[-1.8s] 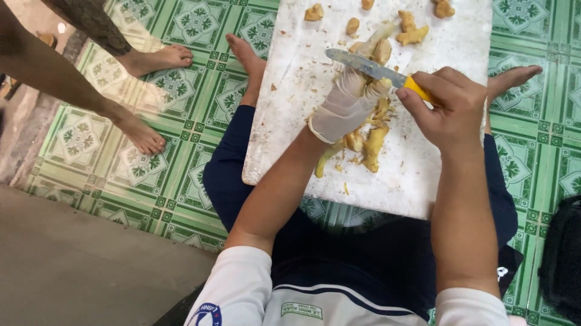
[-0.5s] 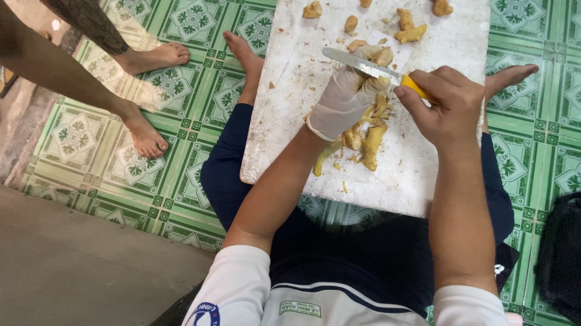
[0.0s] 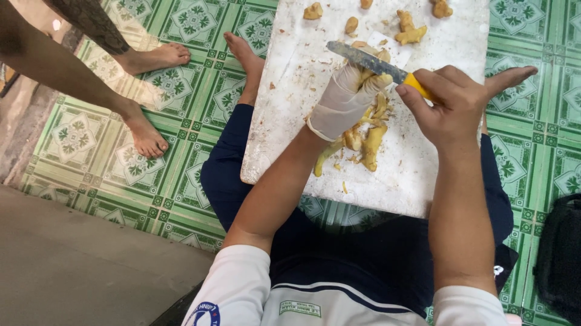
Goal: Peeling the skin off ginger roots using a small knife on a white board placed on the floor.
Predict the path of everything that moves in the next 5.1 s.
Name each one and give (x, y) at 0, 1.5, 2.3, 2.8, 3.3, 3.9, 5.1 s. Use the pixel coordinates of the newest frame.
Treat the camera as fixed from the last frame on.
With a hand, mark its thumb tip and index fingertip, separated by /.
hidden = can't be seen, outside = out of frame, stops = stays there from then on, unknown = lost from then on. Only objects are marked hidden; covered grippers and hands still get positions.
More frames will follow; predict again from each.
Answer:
left hand: (384, 82)/(387, 74) (395, 104)/(383, 29) (380, 82)/(389, 60) (385, 85)/(381, 35) (385, 85)/(384, 34) (386, 82)/(393, 70) (386, 83)/(388, 67)
right hand: (398, 75)/(409, 74) (397, 92)/(409, 80) (394, 88)/(411, 78) (395, 87)/(410, 79) (393, 88)/(410, 77) (400, 81)/(417, 77) (399, 78)/(416, 73)

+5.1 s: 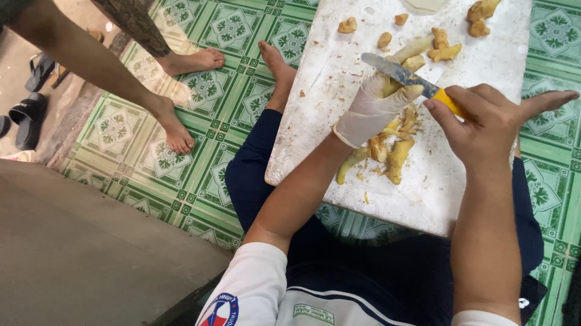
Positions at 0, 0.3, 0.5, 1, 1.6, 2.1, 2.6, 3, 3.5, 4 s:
small knife with yellow handle: (418, 84) (418, 86) (420, 84) (420, 85) (424, 80) (417, 88) (417, 88) (432, 72) (419, 78) (418, 78)
left hand: (414, 94)/(418, 79) (419, 95)/(425, 61) (416, 93)/(421, 80) (421, 96)/(422, 47) (397, 82)/(404, 69) (355, 59)/(423, 56) (342, 61)/(418, 45) (340, 62)/(415, 47) (344, 70)/(413, 41) (347, 70)/(412, 46)
right hand: (427, 90)/(445, 87) (428, 91)/(442, 89) (428, 89)/(446, 88) (428, 90)/(445, 90) (433, 89)/(446, 90) (425, 98)/(439, 95) (426, 95)/(437, 90) (441, 86)/(450, 85) (432, 86)/(440, 87) (427, 90)/(440, 88)

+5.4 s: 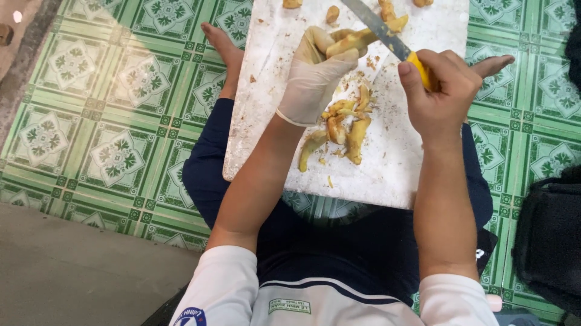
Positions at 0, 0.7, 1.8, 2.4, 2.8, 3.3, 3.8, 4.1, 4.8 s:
small knife with yellow handle: (389, 38) (369, 53) (361, 51) (381, 42) (369, 44) (379, 45) (401, 31) (383, 41) (367, 46)
long partly peeled ginger root: (350, 42) (361, 40) (361, 32) (356, 38) (359, 37) (356, 38) (357, 38) stops
left hand: (350, 62)/(327, 55) (362, 67)/(362, 23) (357, 58)/(361, 19) (355, 62)/(355, 24) (355, 59)/(360, 28) (352, 63)/(352, 26) (359, 64)/(364, 18) (355, 62)/(353, 25) (357, 58)/(360, 24)
right hand: (401, 57)/(407, 57) (380, 64)/(393, 62) (372, 68)/(388, 58) (393, 53)/(397, 55) (380, 60)/(395, 53) (391, 55)/(397, 55) (404, 46)/(417, 45) (395, 54)/(402, 52) (378, 65)/(394, 55)

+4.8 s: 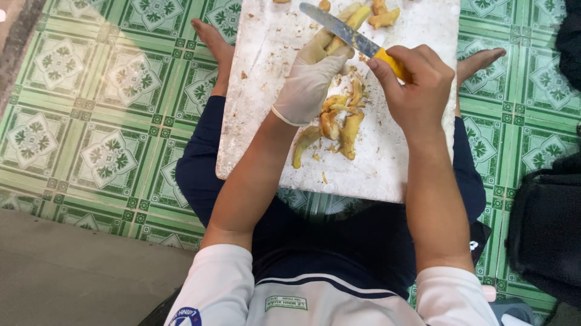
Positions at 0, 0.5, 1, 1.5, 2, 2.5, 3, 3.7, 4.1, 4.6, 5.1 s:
small knife with yellow handle: (359, 42) (387, 28) (381, 25) (365, 53) (373, 51) (383, 32) (379, 36) (357, 64) (354, 66) (369, 48) (388, 50)
long partly peeled ginger root: (349, 29) (346, 29) (353, 30) (344, 53) (347, 33) (349, 28) (350, 36) (343, 36) (340, 33) (338, 34) (354, 46)
left hand: (349, 54)/(351, 19) (348, 55)/(348, 12) (340, 41)/(353, 12) (333, 45)/(346, 34) (345, 45)/(346, 32) (334, 38)/(347, 11) (336, 42)/(348, 11) (323, 42)/(336, 17) (321, 36)/(340, 11) (328, 41)/(338, 4) (341, 42)/(353, 30)
right hand: (371, 60)/(386, 50) (401, 43)/(396, 45) (410, 49)/(394, 54) (387, 65)/(379, 72) (390, 59)/(385, 65) (399, 53)/(400, 54) (402, 53)/(395, 59) (380, 68)/(377, 73) (378, 69)/(375, 71) (393, 63)/(388, 63) (399, 60)/(397, 60)

